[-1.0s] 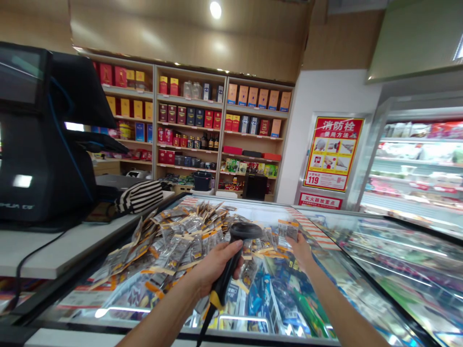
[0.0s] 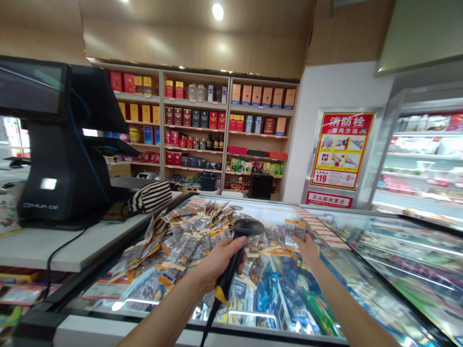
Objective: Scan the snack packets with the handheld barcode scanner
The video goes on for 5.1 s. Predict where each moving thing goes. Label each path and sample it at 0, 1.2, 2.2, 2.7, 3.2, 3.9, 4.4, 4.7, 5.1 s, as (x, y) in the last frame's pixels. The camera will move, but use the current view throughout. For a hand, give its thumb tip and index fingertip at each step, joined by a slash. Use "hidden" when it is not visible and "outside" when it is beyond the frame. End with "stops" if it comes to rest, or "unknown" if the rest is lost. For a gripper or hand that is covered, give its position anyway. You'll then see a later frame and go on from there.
black and yellow barcode scanner: (235, 254) (233, 250) (233, 254) (225, 254) (214, 257) (209, 253) (209, 254) (204, 257) (203, 255)
clear snack packet with orange edges: (294, 234) (292, 234) (292, 234) (276, 232) (262, 230) (258, 228) (257, 232) (246, 226) (246, 226)
left hand: (244, 237)/(247, 249) (241, 238)/(243, 252) (240, 242)/(243, 254) (232, 238)/(234, 251) (220, 240)/(224, 252) (213, 238)/(217, 251) (213, 238)/(216, 250) (208, 242)/(212, 255) (207, 239)/(211, 250)

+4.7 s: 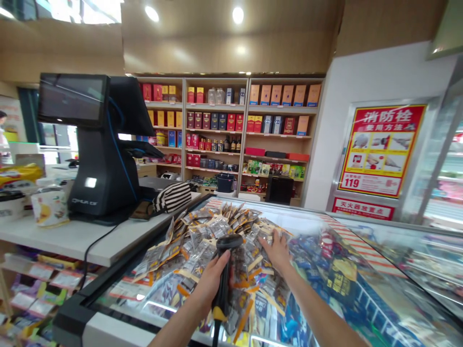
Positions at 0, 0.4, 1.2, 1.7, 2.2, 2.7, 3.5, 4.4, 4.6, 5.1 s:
black and yellow barcode scanner: (225, 268) (225, 266) (273, 258) (308, 261) (317, 269) (314, 272) (314, 281) (385, 344) (389, 346) (314, 279)
clear snack packet with orange edges: hidden hidden (221, 314) (221, 314) (221, 314) (233, 310) (249, 233) (298, 251) (299, 254) (298, 258)
right hand: (261, 238)/(275, 230) (268, 235)/(277, 229) (275, 265)/(267, 254) (310, 256)/(301, 267) (319, 261)/(307, 257) (316, 261)/(304, 263) (313, 263)/(297, 265) (374, 312)/(361, 314) (379, 312)/(362, 311) (313, 258)/(303, 256)

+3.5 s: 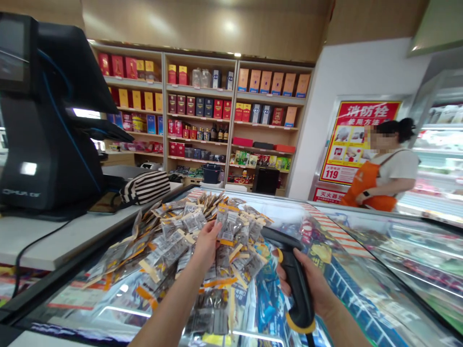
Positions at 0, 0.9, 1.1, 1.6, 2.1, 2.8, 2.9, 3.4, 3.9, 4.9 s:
black and yellow barcode scanner: (292, 271) (356, 329) (360, 331) (292, 270) (246, 242) (254, 253) (256, 252) (270, 250) (266, 243) (268, 259)
clear snack packet with orange edges: (227, 225) (278, 241) (279, 244) (278, 248) (278, 251) (329, 238) (336, 243) (323, 234) (317, 233) hidden
left hand: (223, 224)/(222, 222) (276, 244)/(274, 235) (280, 249)/(279, 240) (285, 248)/(295, 255) (248, 225)/(259, 237) (257, 242)/(264, 261) (258, 245)/(265, 264) (274, 235)/(278, 250) (272, 230)/(275, 240) (278, 246)/(279, 259)
right hand: (292, 253)/(276, 255) (348, 298)/(335, 300) (353, 298)/(336, 298) (292, 248)/(282, 246) (278, 244)/(284, 248) (325, 239)/(325, 233) (336, 239)/(337, 234) (329, 229)/(326, 225) (324, 229)/(321, 225) unknown

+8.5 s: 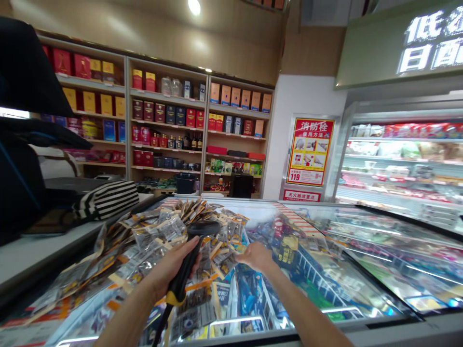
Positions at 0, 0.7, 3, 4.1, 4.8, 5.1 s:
black and yellow barcode scanner: (189, 258) (191, 262) (227, 242) (212, 235) (172, 247) (174, 252)
clear snack packet with orange edges: (227, 256) (229, 258) (282, 230) hidden hidden hidden
left hand: (199, 240)/(202, 250) (199, 243)/(205, 250) (233, 231)/(237, 242) (218, 221)/(221, 235) (182, 231)/(184, 244) (185, 233)/(186, 246)
right hand: (238, 258)/(246, 263) (249, 252)/(246, 257) (289, 223)/(285, 222) unknown

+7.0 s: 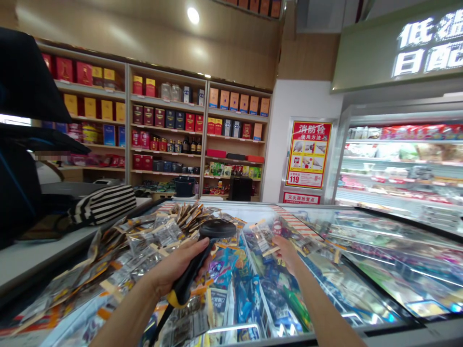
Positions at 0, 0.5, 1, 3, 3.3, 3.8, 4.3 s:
black and yellow barcode scanner: (199, 256) (200, 257) (207, 260) (145, 265) (136, 267) (171, 271) (191, 264)
clear snack packet with orange edges: (265, 239) (269, 237) (269, 236) (292, 239) hidden hidden hidden
clear snack packet with orange edges: (190, 322) (190, 322) (190, 322) (190, 322) (179, 331) (237, 247) (251, 271)
left hand: (208, 241)/(210, 254) (207, 242)/(210, 255) (215, 243)/(218, 256) (155, 240)/(167, 250) (146, 244)/(160, 251) (180, 247)/(187, 261) (197, 244)/(204, 256)
right hand: (273, 239)/(271, 242) (278, 236)/(276, 238) (278, 234)/(276, 236) (280, 243)/(282, 238) outside/(167, 300) (240, 264)/(243, 255) (256, 272)/(257, 268)

